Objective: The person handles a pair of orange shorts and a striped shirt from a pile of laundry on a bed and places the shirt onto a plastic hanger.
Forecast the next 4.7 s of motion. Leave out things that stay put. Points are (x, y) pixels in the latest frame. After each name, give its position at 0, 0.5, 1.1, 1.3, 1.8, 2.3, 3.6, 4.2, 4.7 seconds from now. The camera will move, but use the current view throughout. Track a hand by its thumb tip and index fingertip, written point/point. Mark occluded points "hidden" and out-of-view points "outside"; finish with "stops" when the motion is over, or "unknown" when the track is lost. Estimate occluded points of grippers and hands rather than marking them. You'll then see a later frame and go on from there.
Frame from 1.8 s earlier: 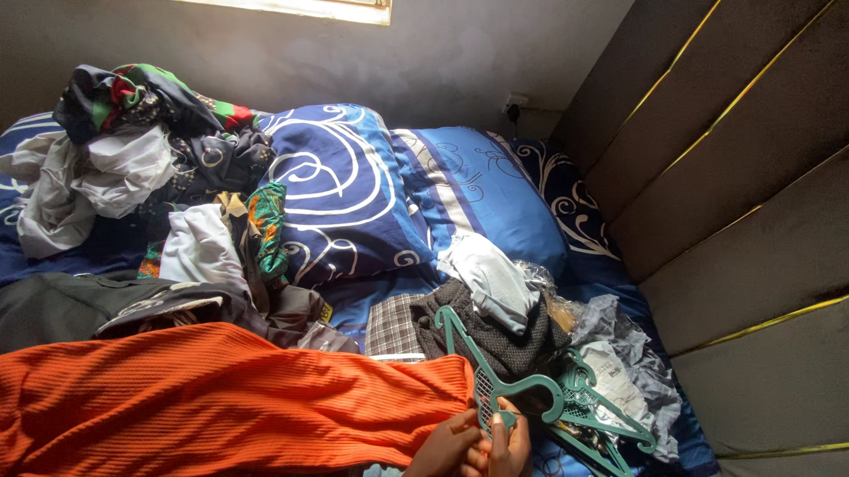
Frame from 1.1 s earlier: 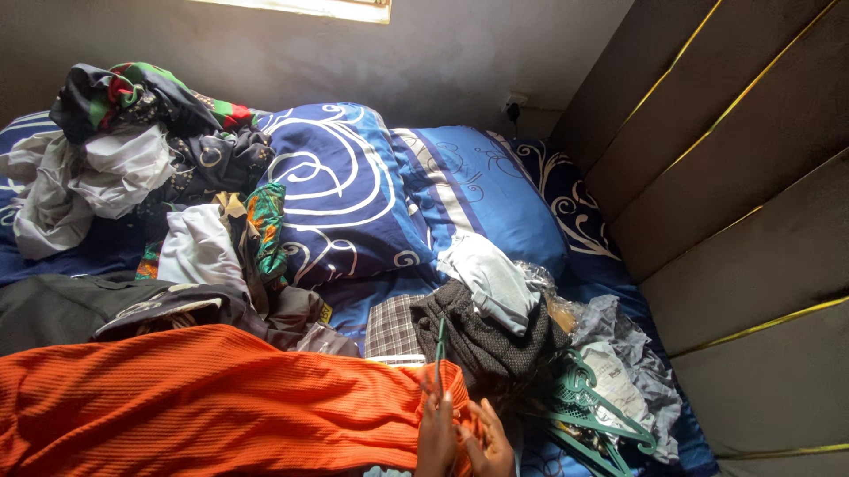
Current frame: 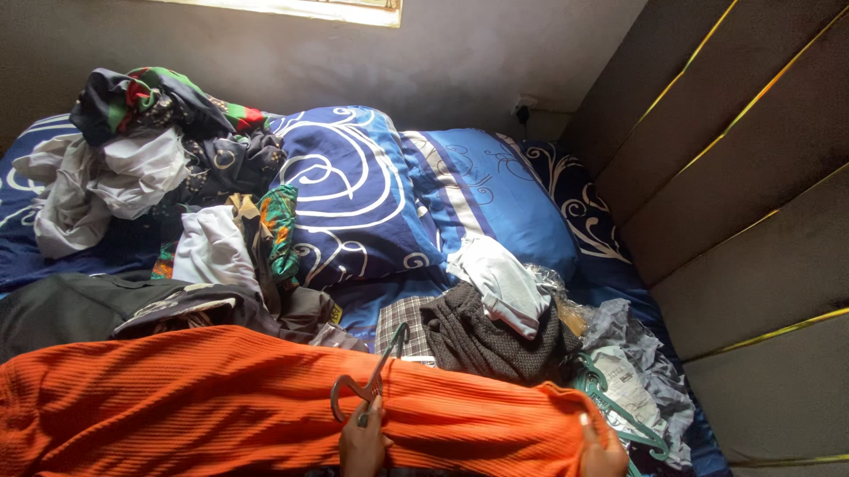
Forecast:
orange ribbed shorts: (279, 404) (233, 398) (208, 414) (221, 418) (221, 420) (269, 435) (399, 469) outside (289, 433)
green plastic hanger: (374, 391) (367, 391) (332, 402) (300, 385) (311, 385) (395, 408) (411, 331) (343, 365) (337, 312)
left hand: (374, 399)/(370, 406) (367, 411)/(362, 405) (331, 404)/(329, 389) (299, 405)/(298, 398) (311, 418)/(304, 403) (401, 434)/(389, 397) (338, 414)/(346, 406) (275, 390)/(290, 371) (212, 378)/(206, 359)
right hand: (584, 417)/(584, 407) (435, 400)/(450, 376) (419, 386)/(420, 392) (432, 380)/(435, 390) (405, 401)/(407, 362) (425, 375)/(416, 373) (499, 360)/(492, 340) (389, 376)/(391, 361) (364, 332)/(365, 339)

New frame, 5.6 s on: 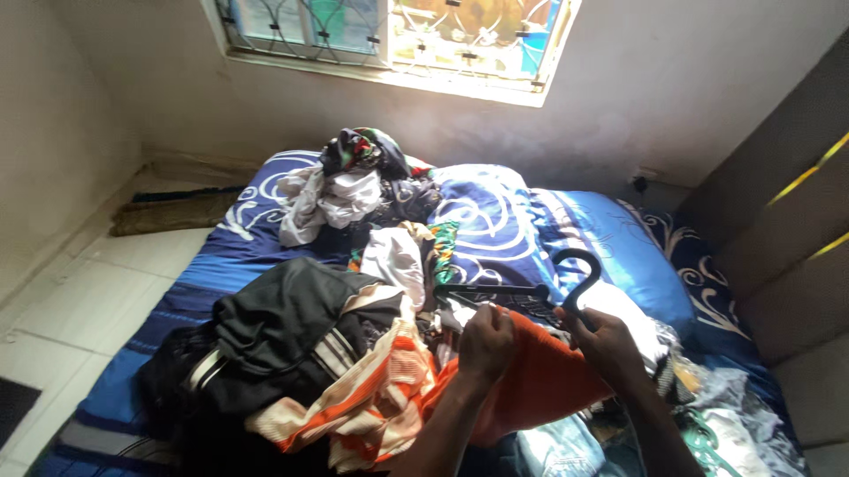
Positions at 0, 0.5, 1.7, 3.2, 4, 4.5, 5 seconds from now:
orange ribbed shorts: (533, 374) (507, 372) (489, 402) (523, 356) (564, 372) (572, 391) (588, 385)
green plastic hanger: (544, 307) (550, 318) (542, 330) (593, 289) (622, 277) (636, 291) (642, 285)
left hand: (507, 312)/(500, 322) (460, 305)/(461, 308) (461, 336)/(471, 337) (560, 406)/(547, 392) (526, 340)/(529, 312) (526, 385)/(525, 335) (472, 419)/(458, 392)
right hand: (560, 314)/(571, 338) (564, 325)/(566, 344) (555, 335)/(557, 353) (593, 282)/(581, 294) (634, 280)/(623, 297) (659, 285)/(642, 299) (660, 285)/(649, 295)

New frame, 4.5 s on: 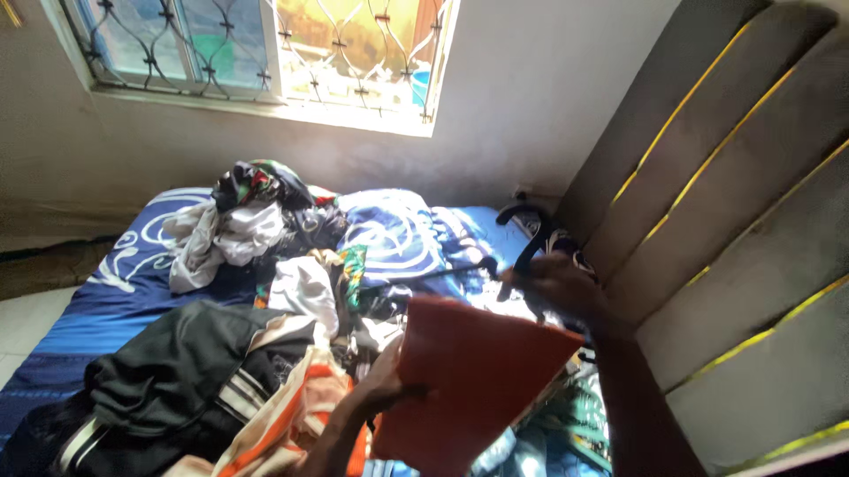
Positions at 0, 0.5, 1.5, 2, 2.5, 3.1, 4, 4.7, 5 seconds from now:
orange ribbed shorts: (464, 374) (471, 363) (469, 349) (471, 353) (467, 368) (469, 363) (436, 313) (429, 313) (436, 316)
green plastic hanger: (497, 278) (501, 272) (494, 270) (490, 276) (501, 272) (485, 279) (483, 254) (485, 252) (478, 255)
left hand: (431, 380)/(426, 335) (390, 426)/(376, 404) (499, 378)/(483, 352) (436, 332)/(429, 304) (433, 384)/(430, 354) (437, 318)/(443, 309) (496, 349)/(477, 307) (492, 336)/(456, 318) (467, 340)/(450, 330)
right hand: (511, 270)/(504, 284) (512, 270)/(509, 280) (501, 270)/(495, 280) (506, 276)/(502, 287) (516, 272)/(509, 274) (498, 274)/(499, 273) (484, 260)/(483, 246) stops

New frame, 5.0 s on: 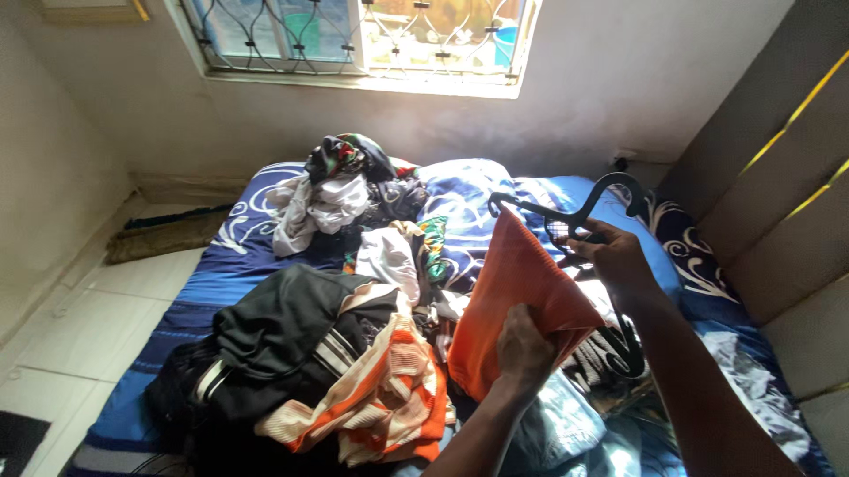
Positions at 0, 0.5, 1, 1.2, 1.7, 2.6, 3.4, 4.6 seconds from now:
orange ribbed shorts: (517, 298) (514, 304) (531, 316) (542, 339) (545, 337) (547, 337) (532, 326) (551, 344)
green plastic hanger: (568, 235) (567, 225) (560, 239) (558, 254) (563, 262) (569, 263) (576, 244) (602, 271)
left hand: (551, 327)/(532, 314) (551, 341)/(532, 330) (541, 354)/(508, 320) (531, 317)/(508, 294) (523, 311)/(502, 296) (507, 293)/(487, 280) (544, 363)/(499, 331) (456, 443)/(446, 431)
right hand: (573, 241)/(577, 221) (571, 236)/(575, 219) (569, 248)/(564, 236) (569, 260)/(565, 253) (572, 267)/(567, 260) (577, 261)/(572, 265) (592, 248)/(582, 245) (616, 281)/(610, 276)

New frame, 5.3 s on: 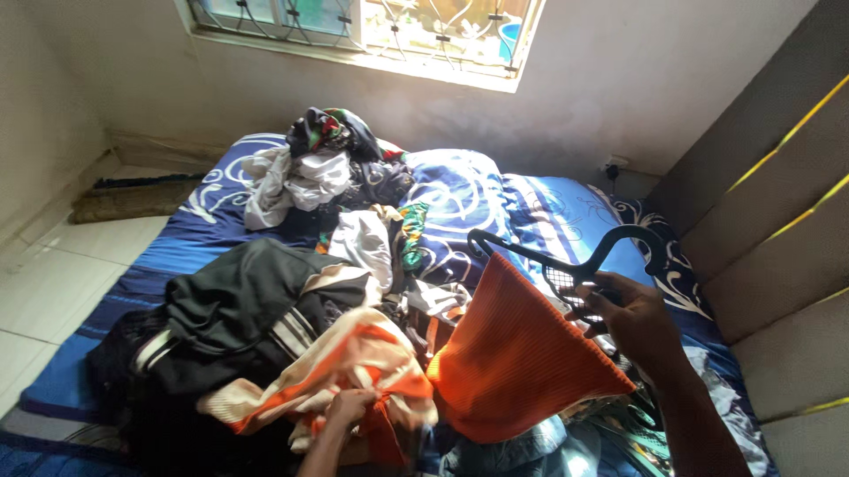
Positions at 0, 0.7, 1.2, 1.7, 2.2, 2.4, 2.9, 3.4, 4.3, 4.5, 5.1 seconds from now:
orange ribbed shorts: (515, 355) (489, 350) (465, 346) (498, 334) (488, 344) (481, 345) (473, 351) (467, 341) (471, 345) (470, 346) (488, 350)
green plastic hanger: (570, 281) (531, 269) (529, 245) (528, 222) (522, 228) (507, 226) (473, 238) (504, 260) (505, 269) (511, 270) (536, 273)
orange and cream striped shirt: (348, 382) (362, 344) (380, 304) (386, 318) (386, 291) (390, 311) (373, 308) hidden hidden hidden hidden
left hand: (383, 397)/(382, 393) (358, 268)/(368, 250) (484, 209)/(501, 212) (384, 245)/(375, 233) (347, 204)/(338, 219) (375, 228)/(403, 237) unknown
right hand: (584, 289)/(577, 282) (537, 277)/(534, 274) (455, 253)/(464, 234) (524, 243)/(519, 235) (526, 255)/(519, 239) (506, 253)/(498, 239) (472, 269)/(470, 256) (491, 279)/(501, 266) (499, 281)/(510, 282) (504, 284)/(512, 285) (532, 280)/(531, 283)

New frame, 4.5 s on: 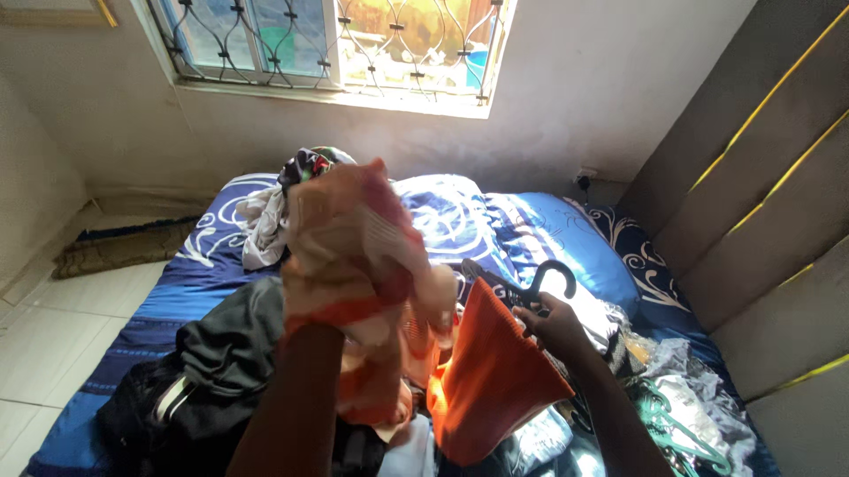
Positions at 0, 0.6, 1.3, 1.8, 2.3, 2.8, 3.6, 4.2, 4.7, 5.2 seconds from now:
orange ribbed shorts: (491, 375) (509, 378) (500, 376) (497, 380) (491, 376) (486, 364) (477, 387) (480, 405) (476, 433) (413, 336)
green plastic hanger: (520, 299) (544, 300) (539, 300) (523, 305) (517, 309) (509, 305) (478, 313) hidden hidden (414, 295)
orange and cream striped shirt: hidden hidden hidden hidden hidden hidden hidden (437, 326) (504, 346) (438, 352)
right hand: (516, 313)/(523, 313) (542, 308)/(540, 310) (537, 306)/(533, 308) (525, 312)/(521, 307) (522, 314)/(518, 316) (509, 310)/(509, 314) (474, 328)/(471, 326) (471, 316)/(461, 291) (607, 310)/(613, 306) (548, 381)/(562, 381)

